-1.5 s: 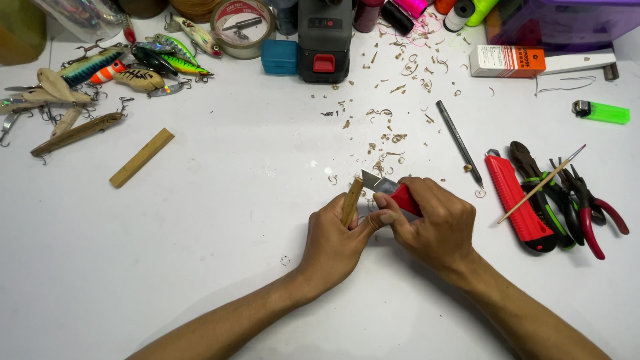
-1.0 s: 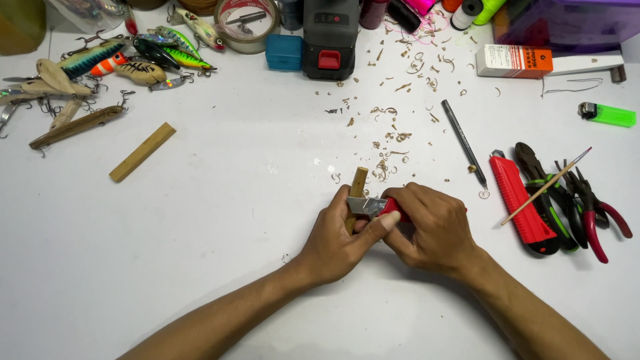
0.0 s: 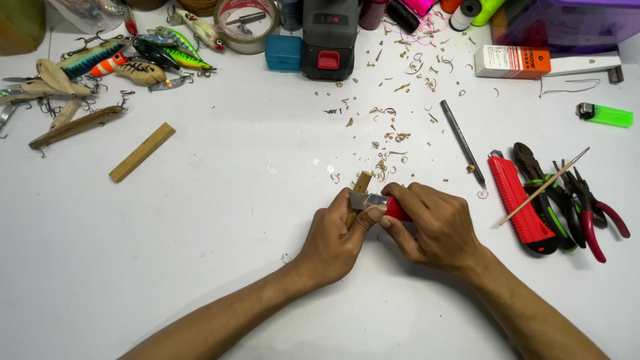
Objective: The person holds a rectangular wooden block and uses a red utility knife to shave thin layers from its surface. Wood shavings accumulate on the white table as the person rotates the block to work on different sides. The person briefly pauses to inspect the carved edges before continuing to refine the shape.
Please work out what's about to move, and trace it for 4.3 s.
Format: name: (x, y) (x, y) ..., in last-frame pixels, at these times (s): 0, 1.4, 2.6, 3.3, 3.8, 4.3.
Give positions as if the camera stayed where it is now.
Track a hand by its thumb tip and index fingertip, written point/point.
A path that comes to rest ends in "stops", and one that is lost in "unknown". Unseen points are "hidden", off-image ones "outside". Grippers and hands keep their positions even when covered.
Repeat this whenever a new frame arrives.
carved wooden block: (357, 196) (353, 205) (351, 210) (354, 204) (356, 202) (358, 199)
red utility knife with exposed blade: (394, 207) (399, 198) (390, 206) (422, 188) (394, 215) (395, 211)
left hand: (376, 207)/(369, 220) (378, 206)/(379, 201) (367, 198)/(366, 221) (394, 224)/(362, 220) (411, 252)/(379, 215) (388, 215)/(372, 216)
right hand: (382, 216)/(385, 188) (385, 207)/(392, 182) (379, 212)/(386, 193) (408, 189)/(416, 174) (381, 227)/(384, 200) (382, 219)/(386, 194)

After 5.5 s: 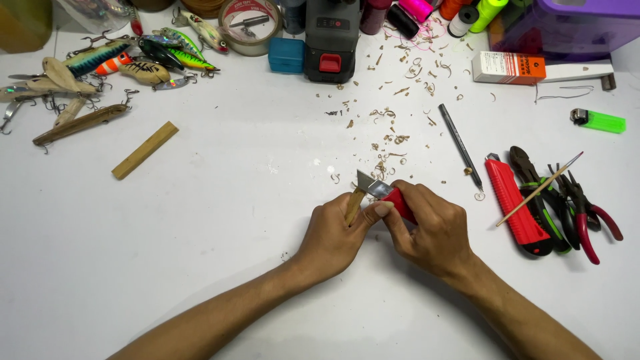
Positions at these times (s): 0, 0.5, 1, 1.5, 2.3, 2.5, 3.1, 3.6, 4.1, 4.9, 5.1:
carved wooden block: (352, 208) (355, 197) (354, 203) (352, 210) (350, 197) (351, 195) (375, 213) (374, 208) (386, 186) (372, 206) (378, 212)
red utility knife with exposed blade: (396, 200) (393, 212) (393, 209) (394, 206) (407, 185) (406, 184) (438, 185) (440, 193) (468, 187) (463, 216) (462, 215)
left hand: (381, 204)/(355, 227) (399, 224)/(374, 212) (386, 221)/(366, 217) (381, 216)/(357, 227) (372, 212)/(351, 198) (354, 208)/(351, 197) (370, 221)/(378, 208) (373, 220)/(378, 193) (360, 193)/(367, 178) (350, 216)/(355, 196) (355, 220)/(362, 201)
right hand: (385, 204)/(394, 186) (380, 221)/(386, 197) (380, 218)/(385, 194) (379, 213)/(386, 194) (389, 186)/(406, 170) (390, 184)/(404, 169) (418, 184)/(419, 172) (407, 194)/(407, 197) (432, 179)/(424, 179) (434, 212)/(415, 198) (428, 211)/(410, 200)

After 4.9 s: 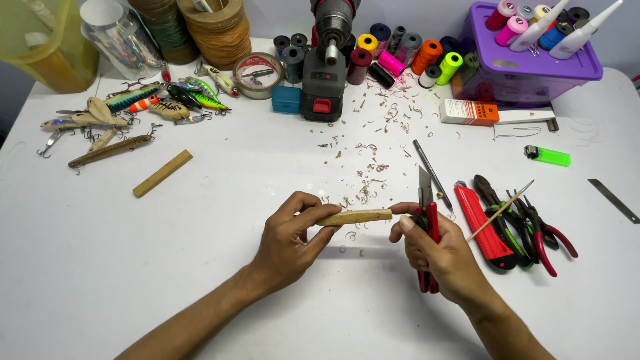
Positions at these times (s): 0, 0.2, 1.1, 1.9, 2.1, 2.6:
carved wooden block: (354, 217) (359, 221) (390, 228) (372, 230) (373, 229) (363, 225)
red utility knife with exposed blade: (429, 225) (427, 224) (444, 218) (435, 226) stops
left hand: (335, 224)/(339, 206) (339, 227)/(344, 210) (370, 243)/(379, 245) (341, 229)/(346, 233) (344, 235)/(348, 231) (338, 234)/(340, 218)
right hand: (404, 221)/(391, 212) (399, 220)/(386, 213) (419, 211)/(412, 212) (408, 225)/(398, 222) (406, 227)/(396, 220) (403, 234)/(396, 223)

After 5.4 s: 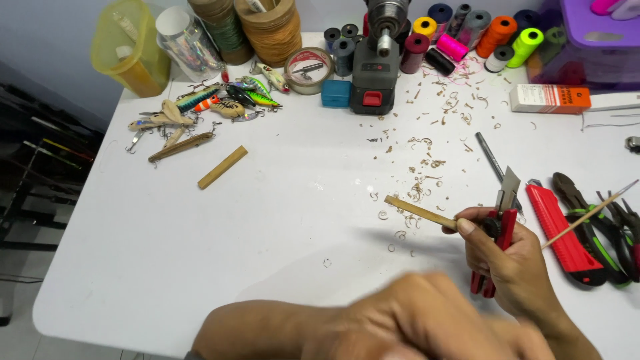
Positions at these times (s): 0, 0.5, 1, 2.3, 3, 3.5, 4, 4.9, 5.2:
carved wooden block: (422, 213) (449, 232) (426, 215) (406, 217) stops
red utility knife with exposed blade: (501, 228) (529, 221) (507, 222) (437, 243) (437, 245) (436, 246) (437, 244) stops
left hand: outside (440, 228)/(434, 217) (436, 231)/(418, 244) (443, 256)/(410, 254) (444, 267)/(406, 252) (445, 268)/(406, 262) (442, 264)/(414, 260) (443, 260)/(406, 261) (438, 252)/(397, 256)
right hand: (463, 226)/(456, 221) (482, 218)/(475, 211) (478, 217)/(471, 202) (424, 248)/(427, 230) (423, 247)/(425, 231) (422, 249)/(426, 234) (424, 249)/(428, 234) (425, 251)/(431, 234) (426, 245)/(435, 231)

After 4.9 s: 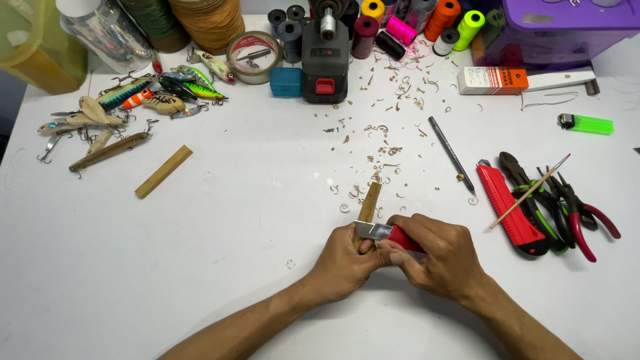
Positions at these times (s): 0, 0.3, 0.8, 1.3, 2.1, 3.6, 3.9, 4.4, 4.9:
left hand: (405, 254)/(370, 259) (400, 246)/(360, 253) (405, 251)/(385, 263) (401, 242)/(352, 251) (389, 244)/(376, 246) (393, 239)/(379, 253) (396, 251)/(367, 252) (402, 252)/(368, 258) (399, 245)/(351, 249)
right hand: (387, 245)/(393, 227) (388, 239)/(396, 224) (387, 247)/(393, 225) (388, 234)/(398, 221) (387, 248)/(388, 218) (390, 240)/(390, 214) (388, 243)/(390, 217) (394, 244)/(395, 222) (389, 240)/(395, 219)

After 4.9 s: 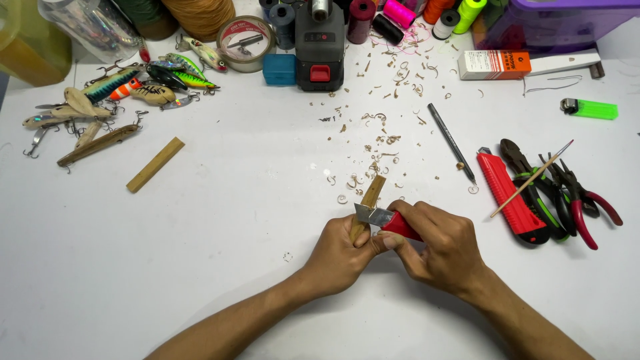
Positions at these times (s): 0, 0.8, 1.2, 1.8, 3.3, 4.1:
carved wooden block: (366, 205) (365, 205) (365, 204) (364, 197) (359, 218) (364, 203)
red utility knife with exposed blade: (399, 225) (397, 227) (399, 223) (393, 226) (404, 211) (400, 225)
left hand: (398, 237)/(348, 241) (398, 241)/(368, 247) (394, 233)/(357, 248) (399, 240)/(387, 239) (397, 223)/(364, 247) (404, 246)/(373, 239)
right hand: (388, 231)/(394, 210) (386, 236)/(390, 212) (385, 230)/(392, 206) (383, 233)/(384, 211) (390, 215)/(398, 194) (380, 235)/(390, 209)

